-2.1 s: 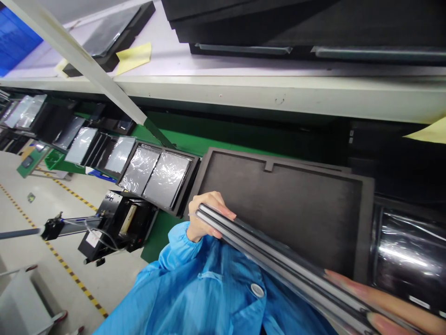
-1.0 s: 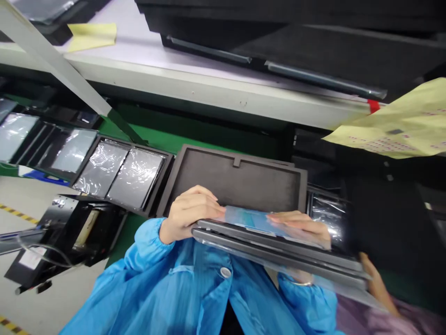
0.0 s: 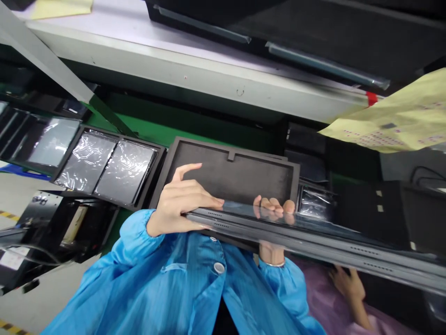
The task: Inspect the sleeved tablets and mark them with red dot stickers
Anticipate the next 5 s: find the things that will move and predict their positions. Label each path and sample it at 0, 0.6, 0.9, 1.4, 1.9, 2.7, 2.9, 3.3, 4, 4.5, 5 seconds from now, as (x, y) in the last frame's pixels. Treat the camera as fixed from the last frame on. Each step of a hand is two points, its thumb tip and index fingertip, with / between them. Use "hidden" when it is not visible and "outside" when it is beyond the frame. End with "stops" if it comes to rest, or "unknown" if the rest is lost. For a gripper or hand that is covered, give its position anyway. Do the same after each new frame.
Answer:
sleeved tablet with two labels: (307, 233) (307, 241) (260, 207) (243, 189) (250, 190) (262, 187) (224, 173) (193, 182) (204, 180) hidden hidden
sleeved tablet with one label: (307, 253) (305, 267) (341, 288) (321, 196) (364, 211) (312, 205) (284, 194) (259, 193) (281, 200) (345, 152) (329, 155)
black foam tray: (230, 181) (230, 181) (230, 181) (230, 181) (230, 181) (230, 181) (230, 181) (230, 181) (257, 191) (343, 159) (327, 163)
left hand: (220, 227)/(228, 210) (213, 207)/(220, 182) (239, 187)/(238, 180) (210, 188)/(209, 173) (210, 191)/(210, 176) (235, 178)/(239, 157) (205, 170)/(206, 151) (181, 174)/(181, 162) (170, 178)/(162, 177) (249, 102)/(256, 102) (213, 140)/(213, 140)
right hand: (286, 208)/(278, 202) (315, 209)/(295, 215) unknown

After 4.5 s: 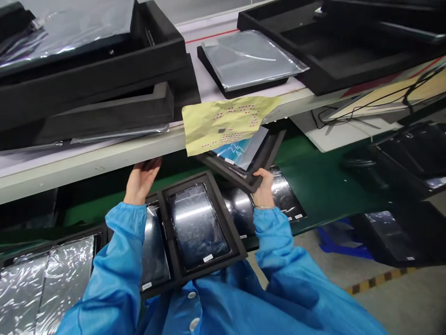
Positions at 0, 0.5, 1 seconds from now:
sleeved tablet with one label: (240, 149) (241, 151) (227, 161)
black foam tray: (237, 158) (242, 158) (230, 167)
left hand: (144, 158)/(149, 156) (130, 207)/(135, 203) (170, 232)/(150, 222)
right hand: (254, 162)/(251, 164) (233, 165)/(234, 165) (177, 237)/(184, 209)

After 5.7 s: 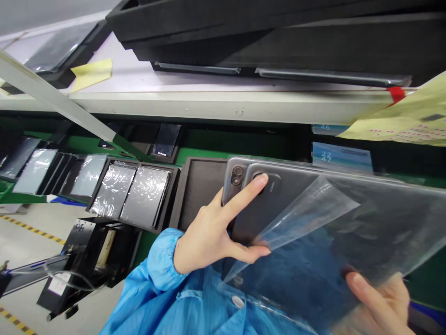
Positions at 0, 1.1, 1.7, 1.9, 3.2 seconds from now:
dark tablet in loose clear sleeve: (334, 251) (255, 226) (242, 208) (246, 206) (276, 222)
dark sleeved tablet: (307, 223) (249, 221) (240, 206) (243, 204) (265, 223)
left hand: (270, 257)/(261, 177) (235, 199)/(211, 173) (226, 185)/(203, 165) (230, 183)/(206, 165) (249, 200)/(232, 178)
right hand: (340, 266)/(341, 264) (340, 210)/(341, 192) outside outside (321, 178)/(323, 182)

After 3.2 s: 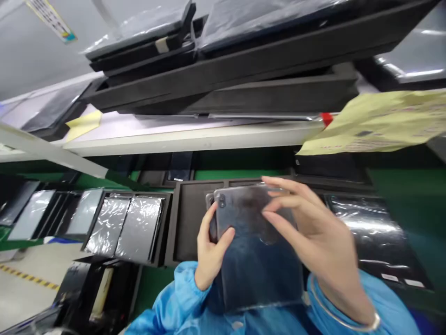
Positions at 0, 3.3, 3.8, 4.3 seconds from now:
dark tablet in loose clear sleeve: (258, 247) (301, 279) (277, 264) (275, 281)
dark sleeved tablet: (247, 249) (302, 285) (278, 271) (275, 292)
left hand: (229, 226)/(214, 204) (233, 259)/(228, 209) (202, 230)/(196, 222) (199, 247)/(193, 244)
right hand: (275, 205)/(275, 210) (324, 300)/(324, 293) (336, 307)/(342, 285) (328, 316)/(331, 304)

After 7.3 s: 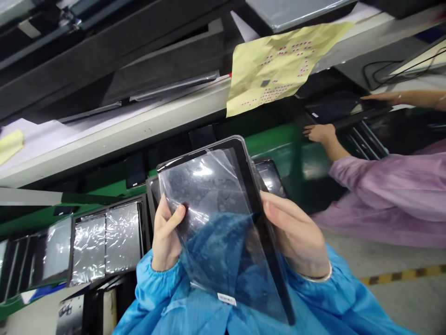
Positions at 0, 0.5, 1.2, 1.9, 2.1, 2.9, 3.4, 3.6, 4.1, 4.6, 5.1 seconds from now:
dark tablet in loose clear sleeve: (220, 231) (212, 223) (223, 232) (223, 228) (224, 229) (227, 222) (233, 222) (234, 220) (231, 225) (224, 232) (245, 246)
dark sleeved tablet: (226, 228) (219, 221) (230, 230) (230, 226) (231, 227) (233, 218) (239, 218) (240, 216) (237, 220) (230, 228) (252, 253)
left hand: (185, 203)/(178, 189) (182, 204)/(175, 184) (197, 193)/(194, 182) (197, 193)/(195, 182) (196, 192)/(192, 178) (192, 209)/(183, 197) (197, 201)/(184, 187) (198, 203)/(186, 188) (198, 206)/(194, 200) (204, 192)/(203, 193) (240, 196)/(243, 190)
right hand: (261, 203)/(233, 190) (267, 208)/(240, 191) (253, 204)/(241, 178) (252, 206)/(247, 181) (253, 203)/(248, 181) (252, 199)/(264, 217) (247, 197)/(261, 205) (246, 197)/(264, 204) (237, 197)/(260, 214) (231, 214)/(235, 205) (280, 217)/(279, 196)

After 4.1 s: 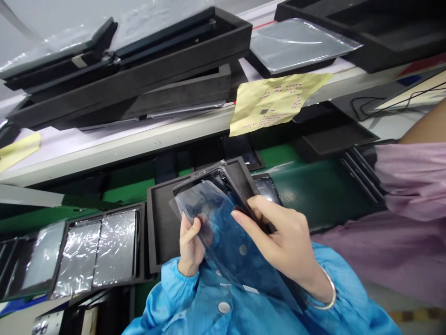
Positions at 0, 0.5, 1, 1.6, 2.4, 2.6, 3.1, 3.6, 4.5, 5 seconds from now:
dark tablet in loose clear sleeve: (230, 237) (223, 243) (243, 260) (241, 259) (247, 263) (279, 242) (263, 218) (266, 230) (236, 230) (244, 232)
dark sleeved tablet: (236, 233) (229, 240) (249, 267) (249, 267) (254, 271) (286, 250) (268, 224) (269, 239) (238, 238) (245, 238)
left hand: (199, 217)/(195, 210) (205, 204)/(203, 204) (239, 210)/(242, 204) unknown
right hand: (237, 210)/(257, 227) (231, 225)/(235, 217) (275, 230)/(275, 211) (290, 243)/(287, 217) (301, 259)/(304, 222) (347, 239)/(337, 202) (317, 203)/(315, 186) (263, 200)/(265, 198) (269, 222)/(269, 221) unknown

